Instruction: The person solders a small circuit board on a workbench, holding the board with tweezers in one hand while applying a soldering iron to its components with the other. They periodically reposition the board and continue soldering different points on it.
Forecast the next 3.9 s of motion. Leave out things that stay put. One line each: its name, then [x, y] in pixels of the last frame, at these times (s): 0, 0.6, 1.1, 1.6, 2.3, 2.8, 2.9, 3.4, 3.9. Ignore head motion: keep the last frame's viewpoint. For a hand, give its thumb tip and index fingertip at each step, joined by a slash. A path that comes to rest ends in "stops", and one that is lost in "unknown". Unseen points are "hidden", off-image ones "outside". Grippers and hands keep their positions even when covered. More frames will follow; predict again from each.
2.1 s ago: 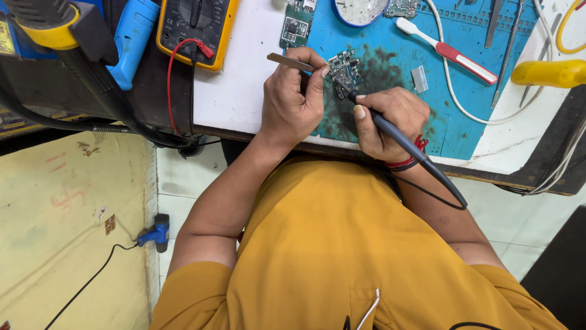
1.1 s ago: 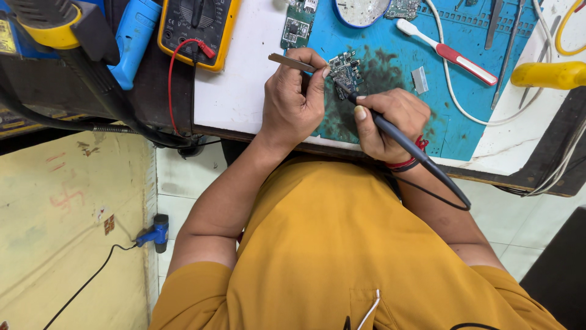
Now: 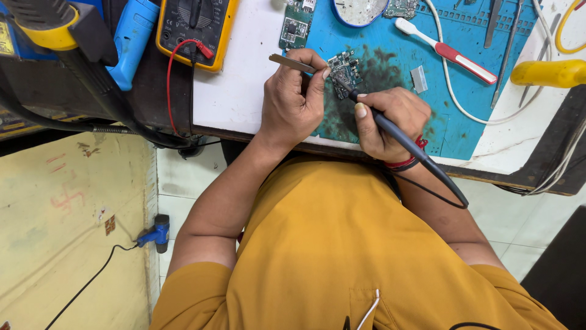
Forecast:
dark blue-grey soldering iron: [393, 129] [395, 129] [395, 128] [392, 129] [393, 127] [395, 128] [393, 128] [369, 101] [381, 106]
right hand: [360, 101]/[366, 99] [362, 100]/[367, 100] [363, 99]/[367, 98] [360, 100]/[365, 98] [362, 98]/[366, 97] [363, 98]/[367, 98] [362, 98]/[366, 97] [336, 96]/[361, 65] [360, 82]/[380, 65]

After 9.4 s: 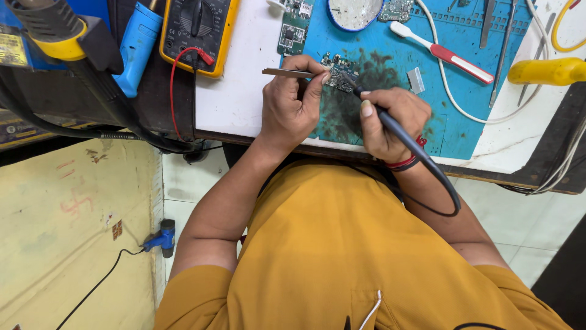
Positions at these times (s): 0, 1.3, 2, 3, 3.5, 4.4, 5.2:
dark blue-grey soldering iron: [393, 126] [392, 124] [391, 124] [402, 117] [398, 124] stops
right hand: [367, 100]/[368, 97] [365, 98]/[367, 96] [366, 100]/[367, 98] [369, 89]/[376, 83] [364, 100]/[368, 98] stops

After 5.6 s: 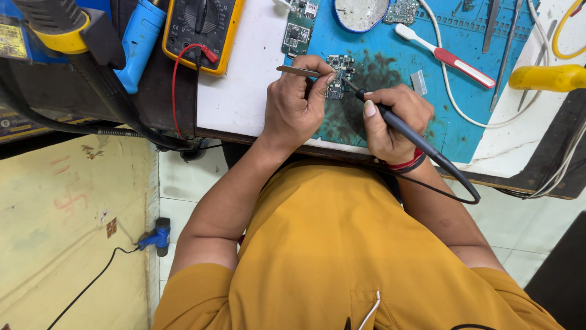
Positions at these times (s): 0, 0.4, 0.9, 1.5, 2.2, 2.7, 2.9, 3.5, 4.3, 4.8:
flat metal tweezers: [307, 73] [306, 71] [305, 71] [305, 71] [297, 20] [303, 12] [302, 13] [283, 66] [301, 84] [297, 82]
dark blue-grey soldering iron: [399, 126] [398, 126] [401, 125] [399, 117] [377, 96] [373, 99] [374, 98] [418, 115] [414, 121] [409, 120]
left hand: [332, 74]/[324, 71] [331, 73]/[324, 71] [331, 74]/[324, 72] [331, 73]/[323, 71] [332, 18]/[328, 7] [333, 7]/[330, 3] [333, 7]/[331, 3] [319, 65]/[313, 61] [329, 82]/[323, 78] [324, 76]/[321, 73]
right hand: [369, 100]/[372, 98] [368, 100]/[370, 99] [369, 101]/[372, 99] [377, 88]/[379, 78] [354, 88]/[371, 62] [349, 91]/[366, 63] [350, 91]/[367, 65] [387, 92]/[391, 80] [381, 100]/[385, 98] [377, 98]/[382, 96]

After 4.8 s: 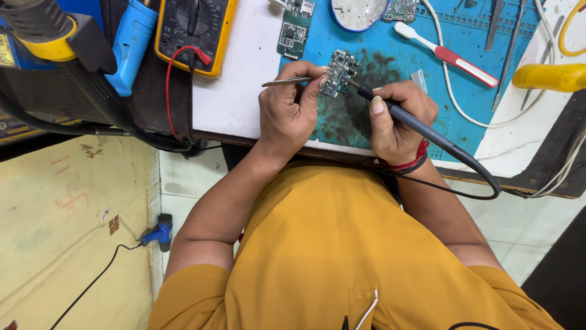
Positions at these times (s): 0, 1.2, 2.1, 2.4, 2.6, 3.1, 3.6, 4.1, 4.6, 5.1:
flat metal tweezers: [295, 81] [296, 78] [296, 76] [295, 74] [290, 71] [279, 59] [267, 67] [292, 77] stops
dark blue-grey soldering iron: [409, 119] [402, 118] [397, 117] [397, 118] [385, 107] [351, 96] [384, 96] [393, 133] stops
left hand: [322, 75]/[319, 71] [324, 75]/[321, 70] [321, 72]/[318, 69] [321, 70]/[318, 66] [318, 68]/[314, 63] [314, 68]/[307, 60] [302, 63]/[296, 57] [319, 74]/[316, 70] stops
right hand: [377, 97]/[382, 94] [370, 95]/[375, 93] [367, 94]/[371, 91] [369, 93]/[371, 90] [365, 83]/[370, 72] [340, 93]/[340, 59] [364, 86]/[396, 55] [363, 102]/[365, 100] stops

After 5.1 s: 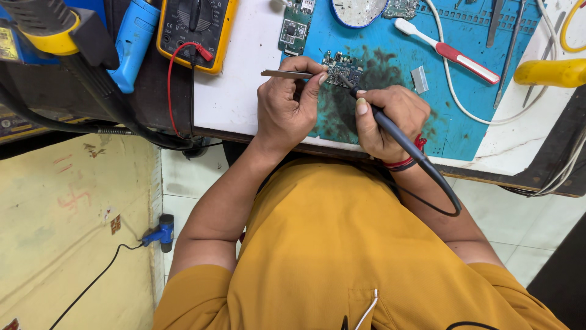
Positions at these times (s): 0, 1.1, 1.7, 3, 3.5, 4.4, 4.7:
dark blue-grey soldering iron: [391, 128] [396, 128] [397, 127] [390, 123] [380, 111] [378, 136] [378, 136]
right hand: [362, 97]/[365, 97] [364, 96]/[368, 99] [364, 96]/[368, 99] [369, 93]/[369, 81] [357, 98]/[389, 71] [355, 106]/[364, 104] [355, 106]/[364, 104]

